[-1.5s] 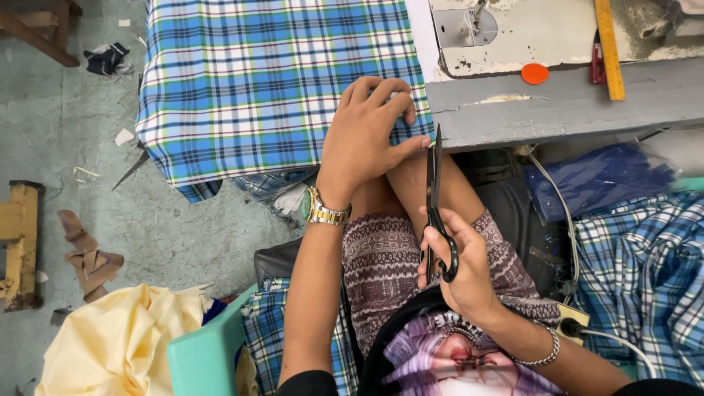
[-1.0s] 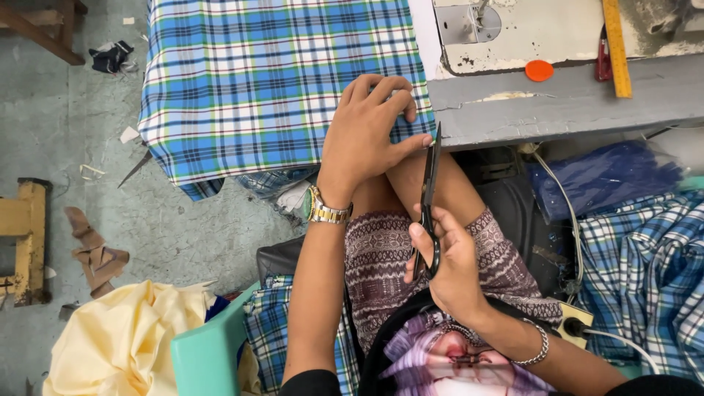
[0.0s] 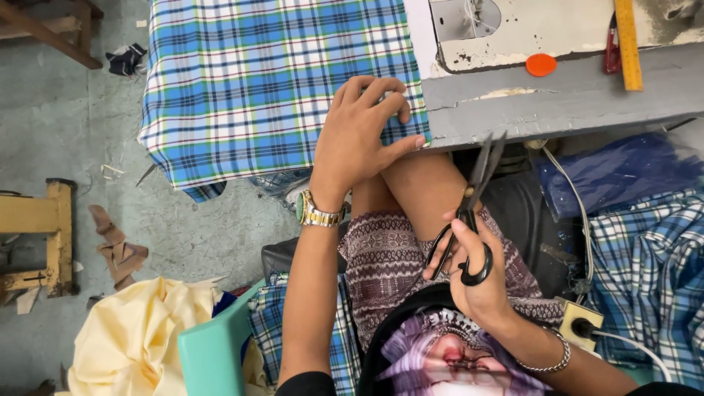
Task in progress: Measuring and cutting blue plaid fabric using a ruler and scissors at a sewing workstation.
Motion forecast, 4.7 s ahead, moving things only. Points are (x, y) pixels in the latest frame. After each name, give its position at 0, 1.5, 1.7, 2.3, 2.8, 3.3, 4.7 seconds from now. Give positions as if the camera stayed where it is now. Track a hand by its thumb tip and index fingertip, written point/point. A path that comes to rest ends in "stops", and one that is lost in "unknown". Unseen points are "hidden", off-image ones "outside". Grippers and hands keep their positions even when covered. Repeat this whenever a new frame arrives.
black tailor's scissors: (469, 202) (493, 209) (490, 205) (481, 155) (449, 129) (419, 108) (413, 104)
blue plaid fabric piece: (282, 82) (284, 42) (285, 42) (287, 50) (271, 50) (256, 56) (255, 62)
left hand: (423, 141)/(401, 122) (419, 139)/(419, 129) (420, 143)/(416, 140) (414, 115)/(413, 127) (352, 97)/(356, 120) (312, 109)/(321, 90) (314, 109)/(322, 94)
right hand: (454, 223)/(441, 217) (487, 236)/(469, 229) (482, 237)/(470, 222) (471, 195)/(473, 169) (438, 179)/(457, 146) (410, 170)/(433, 122) (411, 167)/(429, 118)

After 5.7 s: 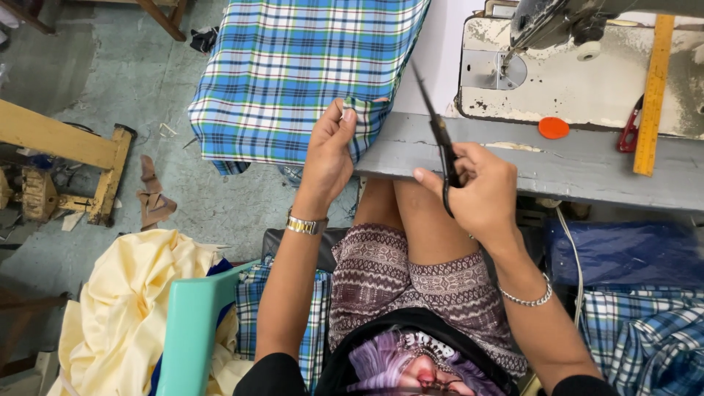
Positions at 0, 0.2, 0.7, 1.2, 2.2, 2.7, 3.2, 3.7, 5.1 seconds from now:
black tailor's scissors: (441, 134) (489, 149) (531, 175) (484, 183) (444, 181) (442, 184) (445, 188) (446, 191) (428, 190)
blue plaid fabric piece: (306, 64) (317, 66) (323, 68) (329, 61) (329, 84) (326, 83) (325, 76) stops
left hand: (342, 112)/(352, 117) (401, 142)/(399, 144) (398, 162)/(409, 167) (416, 172)/(418, 166) (401, 230)/(419, 226) (402, 109)/(415, 96) (423, 64)/(432, 65) (425, 59)/(436, 65) (435, 44)/(440, 50)
right hand: (418, 171)/(444, 151) (455, 180)/(480, 157) (502, 202)/(518, 188) (461, 211)/(479, 194) (416, 208)/(428, 196) (414, 209)/(428, 197) (414, 211)/(428, 200) (416, 212)/(429, 199) (400, 209)/(416, 189)

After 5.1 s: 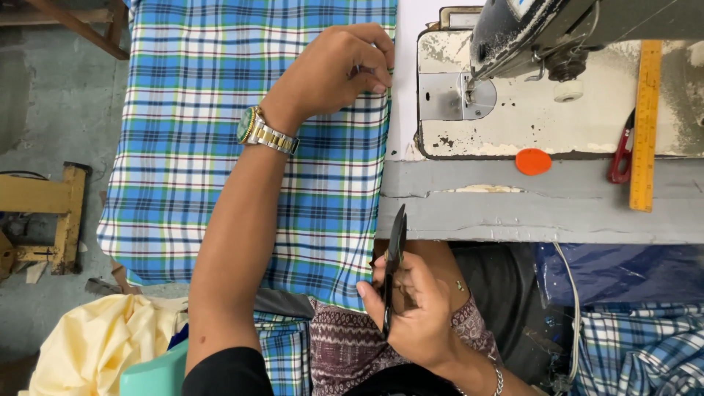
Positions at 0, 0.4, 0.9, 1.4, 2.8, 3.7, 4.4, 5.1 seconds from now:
black tailor's scissors: (392, 262) (390, 260) (390, 257) (395, 255) (393, 258) (377, 270) (323, 268) (301, 251)
blue plaid fabric piece: (255, 137) (256, 139) (254, 140) (256, 141) (256, 141) (253, 131) (257, 112) (255, 114)
left hand: (382, 79)/(388, 87) (387, 91)/(389, 92) (386, 87)/(392, 87) (385, 82)/(387, 92) (380, 91)/(372, 100) (371, 100)/(374, 119) (372, 156)/(370, 151) (375, 127)/(375, 126)
right hand: (361, 289)/(378, 261) (360, 288)/(377, 260) (360, 287)/(378, 259) (364, 285)/(379, 261) (364, 286)/(384, 256) (365, 296)/(380, 266) (319, 299)/(332, 269) (302, 286)/(312, 254)

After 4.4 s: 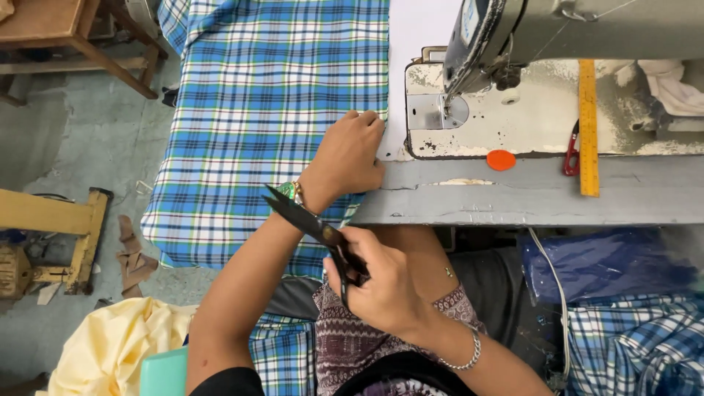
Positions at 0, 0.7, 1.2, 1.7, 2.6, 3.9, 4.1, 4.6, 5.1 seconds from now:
black tailor's scissors: (329, 234) (311, 224) (395, 164) (462, 148) (439, 141) (439, 141) (439, 141) (446, 120) (394, 126)
blue plaid fabric piece: (277, 123) (277, 122) (271, 127) (264, 131) (268, 132) (267, 132) (264, 131) (249, 127) (246, 129)
left hand: (369, 160)/(367, 155) (371, 133)/(370, 132) (366, 132)/(363, 137) (357, 120)/(348, 130) (370, 138)/(373, 131) (365, 133)/(360, 142) (361, 127)/(354, 135) (335, 102)/(325, 122) (323, 95)/(321, 116)
right hand: (325, 261)/(336, 235) (312, 254)/(320, 227) (379, 199)/(391, 180) (449, 178)/(481, 157) (381, 106)/(390, 128) (439, 148)/(444, 149) (465, 185)/(467, 156) (458, 162)/(463, 126) (397, 178)/(415, 130)

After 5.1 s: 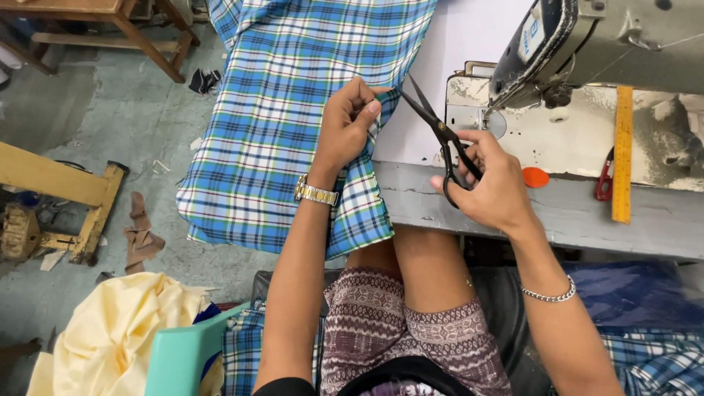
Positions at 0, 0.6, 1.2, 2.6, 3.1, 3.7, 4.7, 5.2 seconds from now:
black tailor's scissors: (441, 130) (436, 117) (468, 111) (431, 118) stops
blue plaid fabric piece: (301, 116) (303, 109) (317, 118) (305, 109) (303, 110) stops
left hand: (380, 92)/(375, 112) (387, 92)/(377, 106) (414, 143)/(417, 148) (379, 90)/(367, 103) (381, 93)/(367, 105) (383, 100)/(368, 110) stops
right hand: (436, 182)/(459, 137) (431, 168)/(449, 125) (450, 162)/(482, 121) (431, 171)/(446, 129) (435, 166)/(445, 132) stops

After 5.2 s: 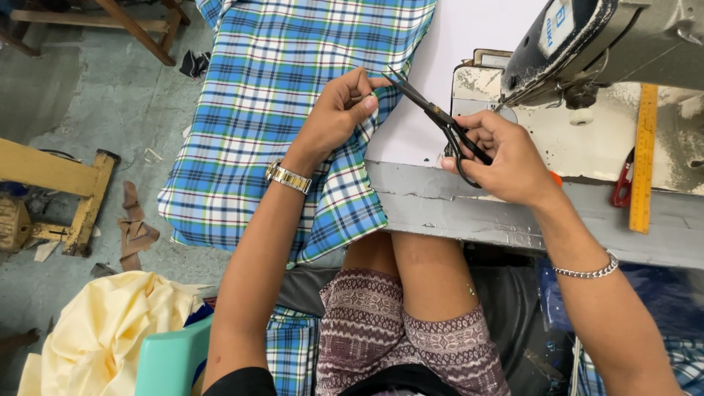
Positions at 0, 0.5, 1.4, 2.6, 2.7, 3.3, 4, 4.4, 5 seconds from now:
black tailor's scissors: (439, 116) (440, 117) (437, 116) (448, 116) (459, 108) (468, 136) (597, 241) (620, 221) outside
left hand: (383, 97)/(363, 108) (378, 94)/(358, 105) (379, 96)/(361, 107) (382, 99)/(361, 108) (385, 100)/(364, 110) (407, 135)/(413, 130) (411, 149)/(404, 138) (412, 150)/(405, 136) (405, 134)/(402, 130)
right hand: (443, 165)/(454, 126) (443, 168)/(454, 128) (444, 165)/(452, 128) (453, 161)/(461, 129) (457, 151)/(471, 119) (467, 190)/(488, 151) (587, 288)/(612, 257) (606, 248)/(625, 235) (700, 223)/outside

